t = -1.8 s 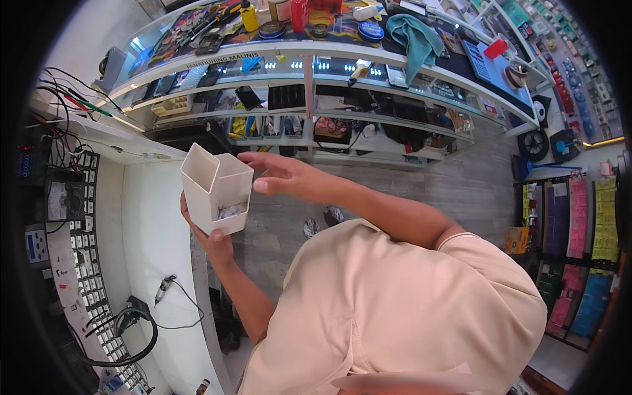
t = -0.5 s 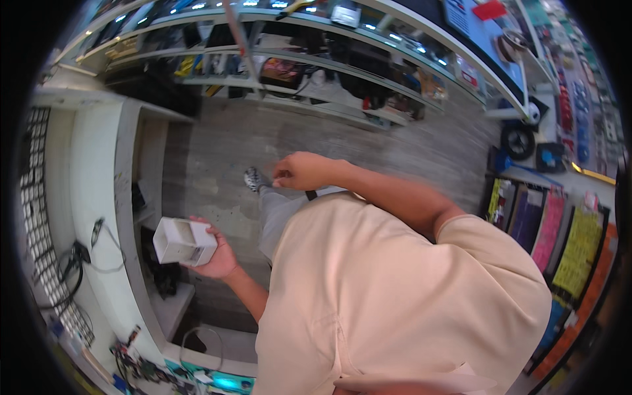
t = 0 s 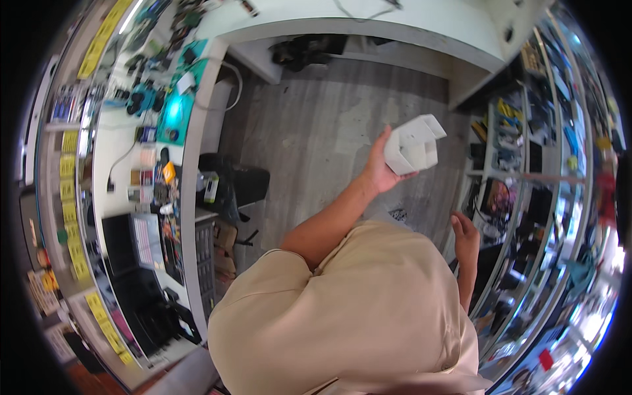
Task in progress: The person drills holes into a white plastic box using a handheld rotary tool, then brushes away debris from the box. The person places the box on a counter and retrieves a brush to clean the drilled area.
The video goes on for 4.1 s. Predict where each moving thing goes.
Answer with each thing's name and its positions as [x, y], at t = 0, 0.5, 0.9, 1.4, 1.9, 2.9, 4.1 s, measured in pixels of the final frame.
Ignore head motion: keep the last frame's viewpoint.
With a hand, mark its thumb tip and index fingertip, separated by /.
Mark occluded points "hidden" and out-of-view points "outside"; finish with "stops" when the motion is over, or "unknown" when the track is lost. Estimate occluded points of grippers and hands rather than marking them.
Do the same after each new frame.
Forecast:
white plastic compartment box: [414, 145] [317, 139] [279, 144] [305, 107] [449, 81] [508, 92] [485, 62]
yellow-handled paintbrush: [560, 228] [560, 228] [560, 228] [560, 228] [560, 228] [551, 193] [579, 123]
left hand: [384, 127]/[409, 134] [283, 146]/[310, 131] [244, 150]/[276, 123] [281, 103]/[320, 88] [438, 67]/[466, 81] [494, 67]/[510, 77] [473, 33]/[497, 47]
right hand: [453, 218]/[454, 214] [403, 155]/[410, 165] [337, 164]/[333, 152] [398, 135]/[403, 140] [565, 281]/[560, 279] [541, 202]/[547, 199] [579, 123]/[578, 127]

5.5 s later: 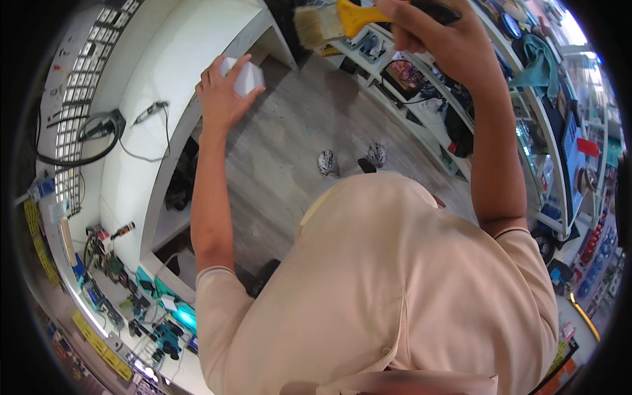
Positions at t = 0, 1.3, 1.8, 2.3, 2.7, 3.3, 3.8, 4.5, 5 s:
white plastic compartment box: [243, 77] [232, 95] [220, 79] [229, 75] [211, 91] [214, 98] [221, 101] stops
yellow-handled paintbrush: [352, 18] [241, 66] [239, 53] [262, 52] [283, 53] [285, 64] [221, 106] [233, 105] [259, 89]
left hand: [256, 77]/[232, 50] [184, 103]/[215, 71] [160, 89]/[189, 52] [189, 74]/[207, 54] [200, 96]/[192, 72] [236, 113]/[190, 96] [188, 117]/[206, 93] [191, 98]/[210, 77] [181, 100]/[206, 81]
right hand: [382, 3]/[385, 13] [285, 62]/[265, 48] [248, 45]/[252, 33] [283, 63]/[279, 50] [300, 54]/[306, 50] [307, 66]/[313, 64] [259, 118]/[255, 104] [247, 110]/[243, 108] [293, 96]/[272, 85]

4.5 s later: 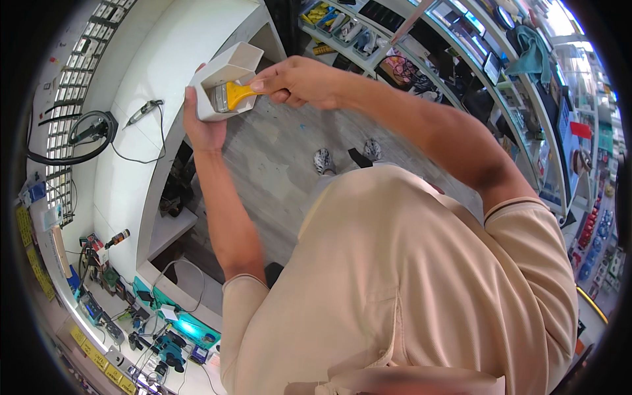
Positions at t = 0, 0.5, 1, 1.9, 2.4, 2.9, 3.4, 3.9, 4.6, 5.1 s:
white plastic compartment box: [225, 83] [225, 88] [242, 90] [222, 94] [216, 96] [172, 143] [240, 124] [242, 80] [247, 43] [183, 20]
yellow-handled paintbrush: [237, 95] [262, 75] [266, 95] [234, 109] [287, 32] [351, 76] outside [321, 22] [252, 8] outside
left hand: [193, 87]/[211, 67] [181, 90]/[206, 72] [210, 81]/[235, 80] [195, 99]/[201, 82] [214, 93]/[188, 105] [135, 166]/[150, 108] [220, 123]/[231, 120] [265, 100]/[237, 81] [240, 75]/[240, 70] [172, 29]/[175, 30]
right hand: [254, 97]/[247, 96] [302, 82]/[279, 72] [279, 103]/[272, 96] [272, 97]/[264, 88] [293, 84]/[294, 87] [366, 86]/[370, 98] [322, 35]/[316, 11] [308, 69]/[303, 64] [251, 35]/[250, 39] [259, 6]/[259, 11]

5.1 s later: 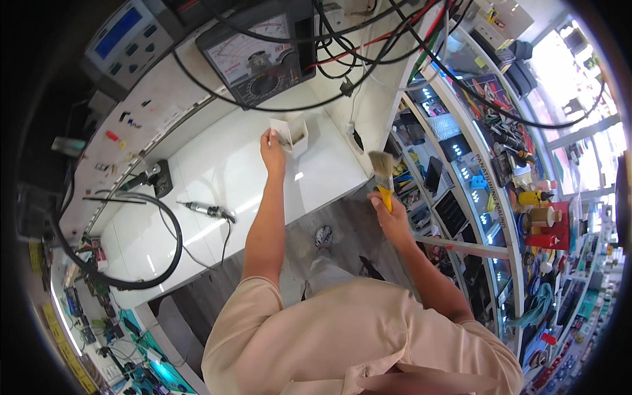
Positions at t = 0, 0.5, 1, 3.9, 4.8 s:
white plastic compartment box: [290, 135] [288, 111] [299, 104] hidden hidden
yellow-handled paintbrush: [385, 192] [359, 197] [330, 158] hidden hidden
left hand: [274, 132]/[273, 130] [267, 114]/[264, 113] [344, 189]/[348, 184] [465, 71]/[457, 91] [490, 285]/[480, 287]
right hand: [375, 200]/[370, 199] [364, 212]/[366, 208] [349, 208]/[349, 202] [438, 273]/[434, 275] [367, 350]/[356, 350]

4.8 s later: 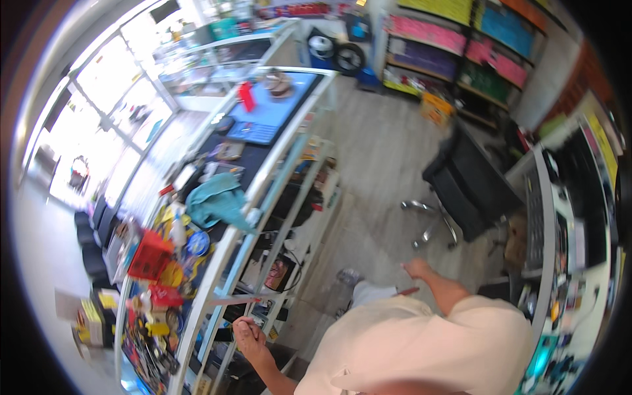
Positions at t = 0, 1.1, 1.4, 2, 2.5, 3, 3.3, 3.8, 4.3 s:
black office chair with gray cushion: [469, 188] [480, 172] [482, 186] [478, 198] stops
brown cloth: hidden [533, 139] [533, 139] [533, 139] [533, 139] [530, 146] [536, 138] [539, 106] [533, 119]
black metal cash box: hidden [555, 164] [555, 164] [555, 164] [555, 164] [555, 164] [552, 161] [558, 167] [561, 151]
left hand: [237, 322]/[248, 321] [407, 100]/[408, 110] [412, 77]/[412, 86] [461, 77]/[458, 80] [507, 110]/[507, 112] [524, 148]/[519, 147] [533, 136]/[530, 136] [536, 102]/[534, 104] [525, 127]/[520, 126]
right hand: [401, 268]/[409, 271] [490, 174]/[491, 170] [522, 195]/[522, 206] [493, 156]/[494, 164] [489, 130]/[487, 135] [581, 182]/[585, 185] [577, 181]/[581, 180] [549, 181]/[559, 180] [530, 130]/[528, 142]

